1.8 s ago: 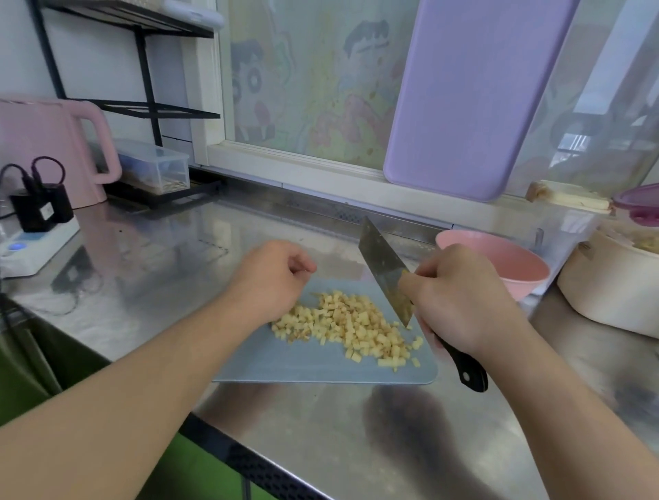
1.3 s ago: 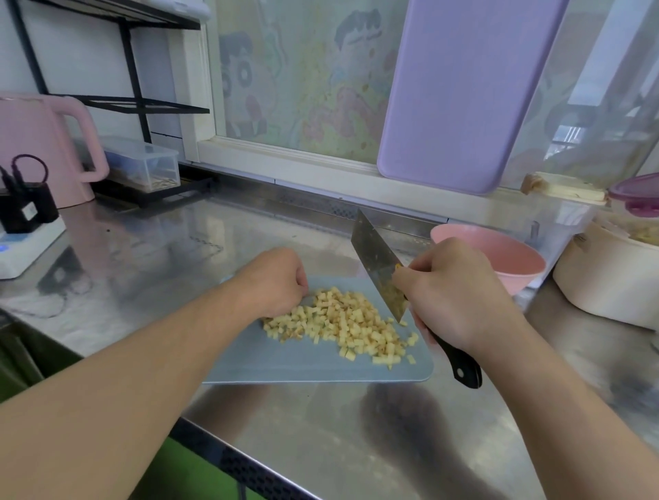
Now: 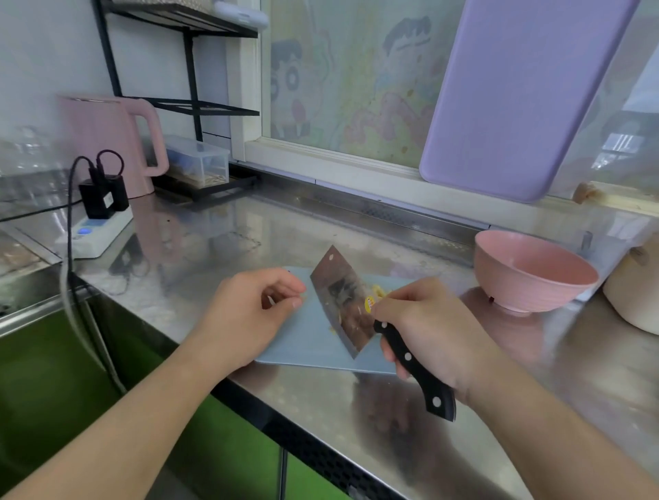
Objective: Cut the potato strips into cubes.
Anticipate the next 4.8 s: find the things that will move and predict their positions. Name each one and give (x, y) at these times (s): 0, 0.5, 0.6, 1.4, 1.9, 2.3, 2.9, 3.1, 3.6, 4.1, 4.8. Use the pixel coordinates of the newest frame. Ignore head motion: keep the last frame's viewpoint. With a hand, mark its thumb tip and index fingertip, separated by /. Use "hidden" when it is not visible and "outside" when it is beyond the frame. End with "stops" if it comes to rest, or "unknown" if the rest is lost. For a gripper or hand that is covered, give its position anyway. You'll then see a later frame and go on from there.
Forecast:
cleaver with black handle: (353, 312) (347, 311) (343, 311) (336, 306) (329, 315) (375, 281) (400, 275) (411, 271) (464, 276) (436, 290) (433, 299)
left hand: (295, 300)/(305, 295) (300, 311)/(303, 315) (302, 312)/(305, 317) (296, 311)/(302, 316) (301, 314)/(305, 322) (325, 310)/(329, 314) (349, 310)/(379, 289) (359, 307)/(367, 308) (355, 287)/(351, 306) (357, 291)/(353, 309) (355, 304)/(354, 311)
right hand: (378, 313)/(386, 337) (377, 315)/(390, 342) (374, 319)/(384, 347) (362, 305)/(387, 331) (353, 312)/(380, 335) (394, 280)/(414, 315) (417, 281)/(434, 309) (429, 274)/(443, 301) (493, 280)/(506, 290) (457, 312)/(463, 325) (465, 314)/(470, 326)

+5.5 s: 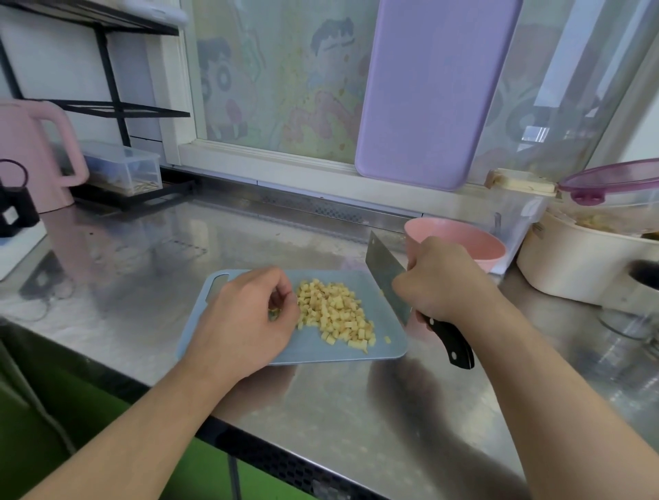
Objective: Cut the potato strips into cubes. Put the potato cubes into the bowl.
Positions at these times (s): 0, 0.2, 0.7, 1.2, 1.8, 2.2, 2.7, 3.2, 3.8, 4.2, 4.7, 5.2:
cleaver with black handle: (388, 278) (374, 276) (343, 274) (357, 281) (356, 298) (353, 299) (350, 271) (389, 249) (497, 230) (535, 225) (462, 250) (406, 301)
left hand: (291, 297)/(288, 305) (291, 293)/(288, 304) (311, 300)/(316, 302) (264, 240)/(268, 242) (295, 270)/(313, 283) (321, 282)/(332, 305) (319, 202)/(319, 209) (396, 345)/(394, 334) (399, 264)/(400, 273) (442, 273)/(427, 273) (412, 337)/(409, 330) (370, 328)/(373, 321)
right hand: (416, 284)/(417, 292) (403, 282)/(406, 298) (369, 284)/(379, 301) (370, 284)/(362, 275) (365, 294)/(358, 287) (342, 296)/(350, 288) (372, 283)/(381, 280) (399, 264)/(403, 271) (500, 248)/(508, 258) (530, 238)/(542, 248) (479, 267)/(478, 281) (440, 314)/(435, 327)

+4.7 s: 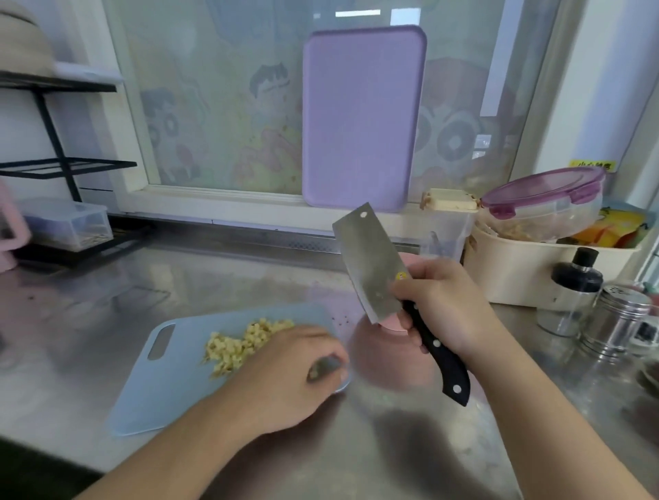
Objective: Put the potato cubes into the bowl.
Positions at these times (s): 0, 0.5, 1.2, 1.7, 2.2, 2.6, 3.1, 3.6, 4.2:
cleaver with black handle: (381, 280) (340, 334) (338, 348) (324, 347) (305, 352) (317, 363) (322, 360) (372, 290) (441, 286)
pile of yellow potato cubes: (245, 344) (245, 344) (289, 349) (285, 344) (262, 340) (275, 334) (299, 317) (351, 244) (431, 254)
left hand: (347, 370)/(346, 363) (311, 364)/(312, 357) (277, 327)/(285, 312) (289, 331)/(272, 304) (298, 332)/(282, 302) (305, 314)/(303, 304) (309, 305)/(309, 304) (353, 243)/(342, 261) (427, 255)/(430, 272)
right hand: (398, 295)/(398, 309) (372, 343)/(367, 357) (366, 355)/(357, 363) (345, 361)/(335, 373) (300, 352)/(312, 368) (318, 335)/(325, 356) (321, 333)/(326, 357) (369, 266)/(373, 287) (440, 267)/(457, 293)

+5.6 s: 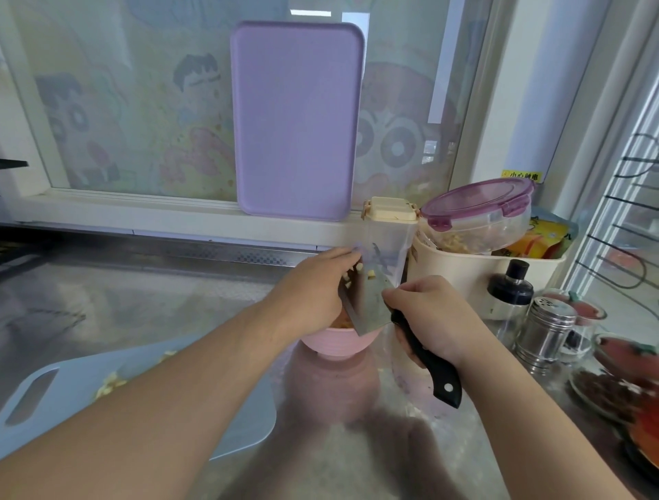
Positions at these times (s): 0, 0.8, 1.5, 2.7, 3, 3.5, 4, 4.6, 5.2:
cleaver with black handle: (373, 304) (376, 293) (372, 294) (379, 285) (375, 283) (226, 394) (206, 396) (210, 409) (214, 408)
pile of yellow potato cubes: (113, 385) (113, 385) (113, 385) (113, 385) (113, 385) (113, 385) (116, 427) (120, 438) (155, 400)
left hand: (322, 286)/(362, 252) (371, 276)/(369, 273) (325, 289)/(334, 292) (332, 273)/(332, 295) (303, 262)/(311, 269) (129, 357)/(139, 331) (172, 369)/(170, 330) (179, 480)/(181, 346) (197, 387)/(183, 337)
right hand: (392, 298)/(403, 326) (384, 285)/(394, 324) (396, 294)/(406, 323) (399, 287)/(400, 316) (390, 287)/(392, 309) (255, 389)/(266, 423) (230, 386)/(235, 407) (234, 397)/(240, 424) (246, 406)/(245, 420)

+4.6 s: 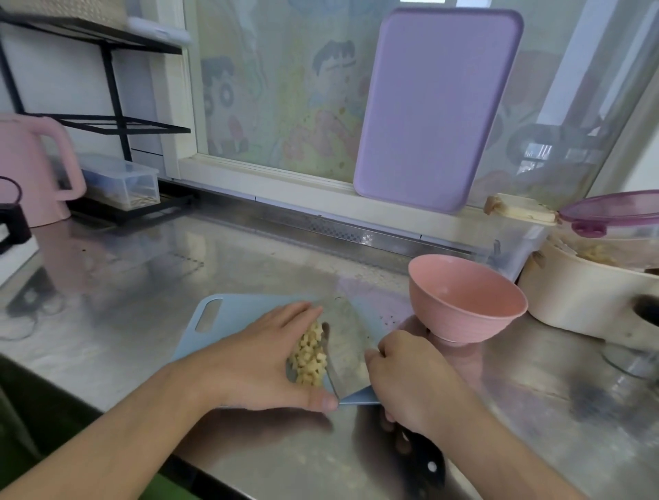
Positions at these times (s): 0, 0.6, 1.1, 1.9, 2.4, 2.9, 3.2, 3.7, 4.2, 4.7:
cleaver with black handle: (352, 356) (349, 356) (356, 374) (353, 374) (376, 334) (505, 294) (505, 289) stops
pile of yellow potato cubes: (310, 355) (321, 334) (347, 321) (340, 317) (367, 278) (502, 249) (485, 307) stops
left hand: (336, 404)/(324, 298) (342, 334)/(323, 292) (353, 318)/(346, 308) (349, 310)/(353, 315) (371, 275)/(375, 276) (497, 250)/(499, 253) (477, 260)/(483, 265) (455, 261)/(469, 262) (455, 268)/(478, 261) (473, 280)/(475, 283)
right hand: (372, 350)/(379, 374) (381, 362)/(373, 375) (368, 351)/(370, 371) (365, 346)/(364, 368) (394, 318)/(394, 349) (520, 284)/(515, 310) (524, 295)/(528, 309) (530, 296)/(532, 310) (534, 289)/(538, 316) (532, 282)/(536, 312)

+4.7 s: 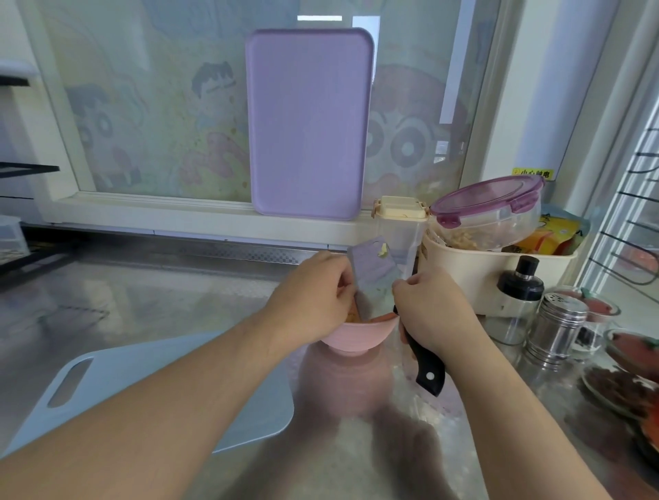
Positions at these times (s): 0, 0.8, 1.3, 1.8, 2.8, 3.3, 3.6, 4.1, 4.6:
cleaver with black handle: (377, 289) (380, 286) (380, 275) (386, 266) (217, 402) (205, 416) (192, 423) stops
left hand: (350, 287)/(352, 290) (357, 261)/(365, 259) (331, 262)/(359, 242) (343, 291)/(364, 293) (94, 396)/(127, 369) (159, 424)/(161, 411) (163, 423)/(169, 416) (141, 418)/(143, 410) (119, 412)/(124, 417)
right hand: (399, 280)/(404, 309) (404, 284)/(407, 303) (407, 277)/(413, 305) (408, 270)/(411, 297) (251, 398)/(264, 427) (233, 402)/(256, 428) (220, 406)/(240, 434) (212, 415)/(233, 443) (215, 415)/(236, 444)

